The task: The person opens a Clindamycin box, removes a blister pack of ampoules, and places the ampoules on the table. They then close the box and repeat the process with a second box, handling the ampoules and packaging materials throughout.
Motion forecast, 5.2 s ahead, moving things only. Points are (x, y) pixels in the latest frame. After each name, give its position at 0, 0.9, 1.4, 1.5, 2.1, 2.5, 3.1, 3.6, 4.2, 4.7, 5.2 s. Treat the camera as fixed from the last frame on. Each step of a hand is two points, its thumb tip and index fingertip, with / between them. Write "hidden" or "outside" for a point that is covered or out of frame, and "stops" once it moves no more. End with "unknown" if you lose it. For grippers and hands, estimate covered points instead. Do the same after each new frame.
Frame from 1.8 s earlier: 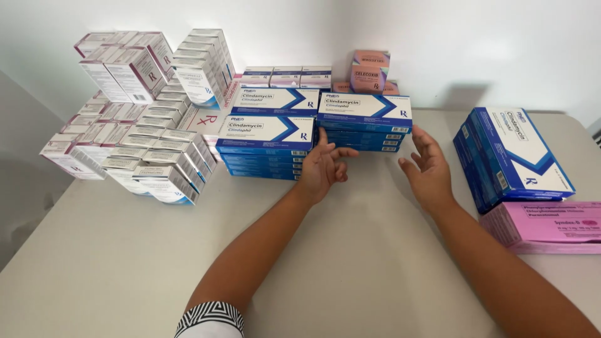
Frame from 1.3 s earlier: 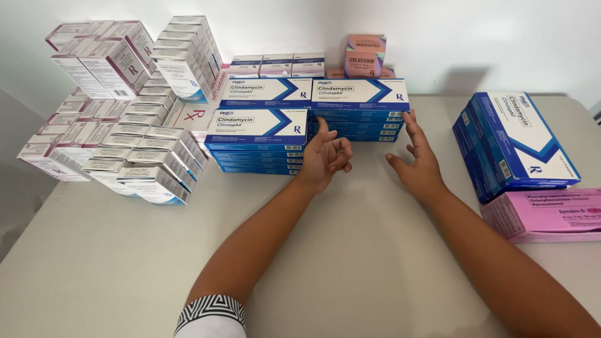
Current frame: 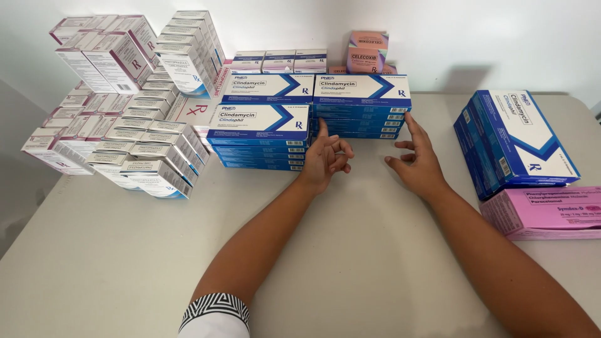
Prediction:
blue and white Clindamycin box: (527, 135) (527, 135) (527, 135) (527, 135) (527, 135) (525, 113) (470, 135) (383, 182) (379, 166) (380, 170) (383, 172)
left hand: (333, 135)/(321, 120) (336, 137)/(325, 127) (338, 140)/(325, 129) (338, 140)/(325, 130) (343, 151)/(336, 133) (367, 181)/(379, 173) (359, 154)/(371, 160) (357, 156)/(350, 154) (331, 137)/(342, 145) (335, 137)/(347, 145) (341, 144)/(347, 147)
right hand: (386, 162)/(408, 112) (387, 162)/(408, 120) (387, 165)/(394, 135) (387, 166)/(393, 134) (407, 164)/(413, 148) (481, 143)/(525, 109) (463, 180)/(465, 114) (403, 217)/(376, 166) (385, 195)/(430, 130) (388, 199)/(428, 139) (390, 201)/(428, 140)

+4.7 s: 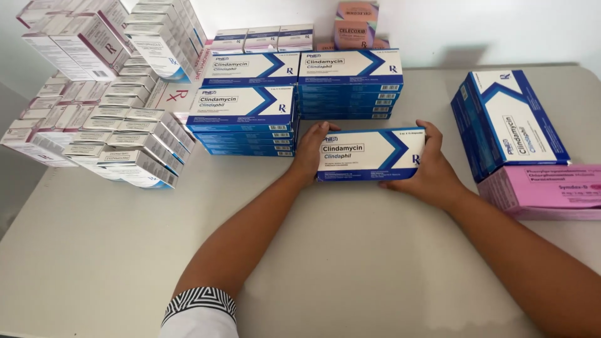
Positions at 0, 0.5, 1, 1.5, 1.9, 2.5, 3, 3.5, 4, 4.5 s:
left hand: (325, 122)/(338, 130) (332, 129)/(338, 132) (326, 128)/(338, 114) (316, 122)/(338, 132) (317, 121)/(339, 125) (320, 136)/(346, 137) (309, 124)/(348, 134) (316, 116)/(348, 131) (310, 116)/(341, 120) (313, 119)/(340, 113)
right hand: (381, 185)/(421, 120) (383, 187)/(421, 122) (394, 175)/(427, 113) (390, 178)/(389, 137) (389, 177)/(391, 139) (392, 168)/(396, 155) (403, 164)/(419, 121) (412, 152)/(411, 121) (387, 175)/(389, 140) (392, 179)/(387, 146)

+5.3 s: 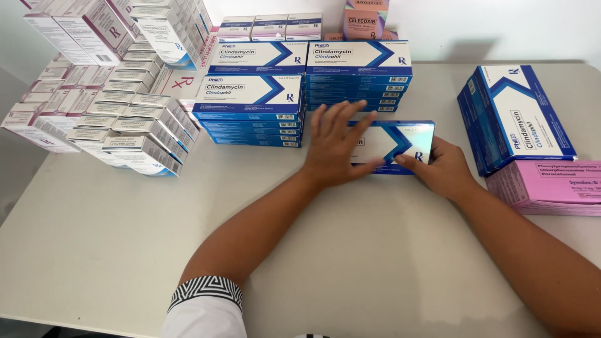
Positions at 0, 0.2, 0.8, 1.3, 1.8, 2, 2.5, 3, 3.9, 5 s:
blue and white Clindamycin box: (377, 147) (362, 158) (354, 157) (354, 157) (352, 155) (354, 153) (347, 153) (349, 154) (340, 148) (342, 152)
left hand: (383, 163)/(373, 114) (395, 206)/(396, 128) (386, 186)/(391, 135) (388, 185)/(392, 133) (386, 178)/(392, 131) (385, 173)/(394, 130) (383, 181)/(384, 129) (388, 182)/(386, 129) (381, 172)/(375, 120) (379, 180)/(382, 124)
right hand: (399, 159)/(409, 154) (401, 161)/(403, 167) (403, 156)/(394, 171) (404, 154)/(405, 154) (407, 151)/(397, 149) (410, 147)/(401, 142) (420, 147)/(422, 133) (414, 154)/(420, 129) (397, 183)/(397, 140) (395, 186)/(400, 124)

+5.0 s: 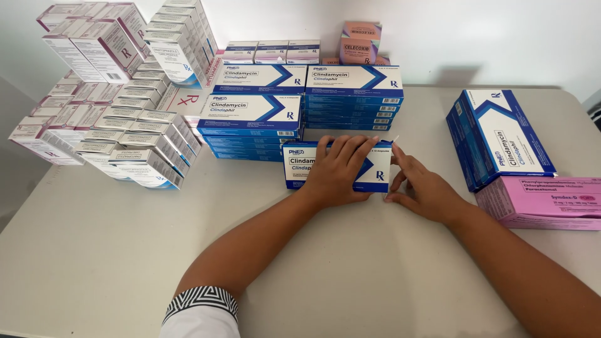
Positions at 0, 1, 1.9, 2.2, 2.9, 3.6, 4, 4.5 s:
blue and white Clindamycin box: (337, 166) (329, 176) (326, 173) (325, 172) (328, 176) (330, 176) (325, 174) (313, 176)
left hand: (373, 193)/(374, 140) (378, 205)/(380, 144) (371, 201)/(383, 144) (371, 199)/(383, 142) (374, 204)/(386, 148) (378, 200)/(386, 146) (371, 200)/(378, 141) (359, 210)/(362, 144)
right hand: (388, 200)/(391, 140) (390, 195)/(386, 164) (396, 177)/(398, 175) (396, 176)/(394, 175) (385, 188)/(386, 188) (382, 187)/(389, 187) (396, 179)/(395, 181) (401, 168)/(393, 164)

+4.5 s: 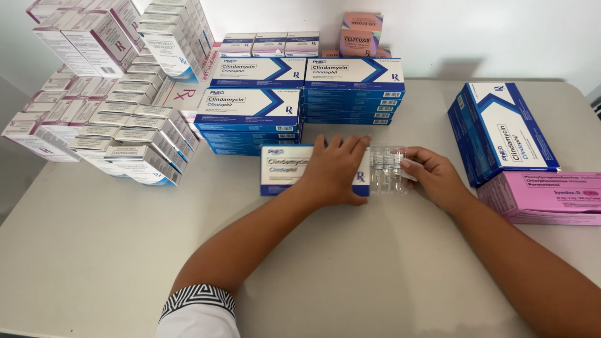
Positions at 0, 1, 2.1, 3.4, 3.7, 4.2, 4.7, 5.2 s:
blue and white Clindamycin box: (315, 171) (273, 186) stops
clear plastic ampoule tray: (386, 170) (401, 169) (390, 161) (378, 159) (380, 158) (382, 170) (376, 158) (361, 128)
left hand: (361, 205)/(365, 138) (384, 209)/(380, 136) (379, 155)/(391, 169) (349, 135)/(358, 155) (356, 136)/(347, 148) (362, 155)/(353, 157) (339, 130)/(359, 132) (322, 101)/(352, 101)
right hand: (405, 163)/(396, 158) (441, 142)/(425, 139) (400, 167)/(422, 121) (392, 157)/(415, 150) (395, 157)/(414, 150) (420, 143)/(413, 150) (432, 136)/(418, 135) (386, 171)/(384, 153)

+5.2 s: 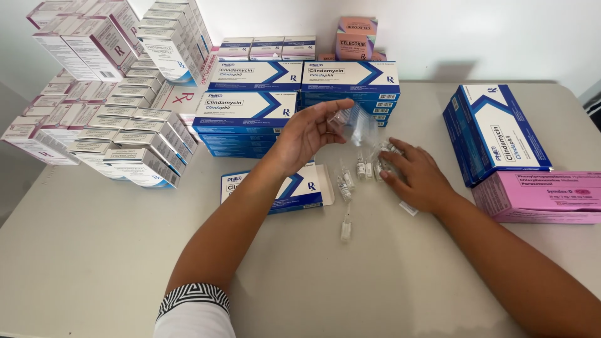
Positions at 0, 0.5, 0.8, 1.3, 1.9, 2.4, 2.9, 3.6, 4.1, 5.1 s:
clear plastic ampoule tray: (359, 131) (358, 159) (356, 163) (351, 139) (347, 156) (347, 157) (363, 161) (363, 144) (348, 148) (349, 154)
small glass ampoule: hidden hidden hidden (404, 174) (395, 157) (392, 150) (389, 155) (405, 149) hidden hidden
left hand: (320, 105)/(350, 104) (355, 133)/(358, 119) (359, 145)/(356, 128) (334, 104)/(344, 94) (339, 136)/(337, 136) (343, 137)/(342, 136) (359, 143)/(360, 141) (326, 123)/(304, 95) (311, 146)/(322, 139) (318, 152)/(329, 146)
right hand: (383, 173)/(381, 155) (359, 247)/(335, 228) (355, 242)/(345, 232) (389, 170)/(389, 166) (404, 155)/(404, 156) (409, 156)/(406, 152) (389, 171)/(399, 165) (413, 149)/(411, 153) (395, 167)/(404, 157) (381, 164)/(380, 144)

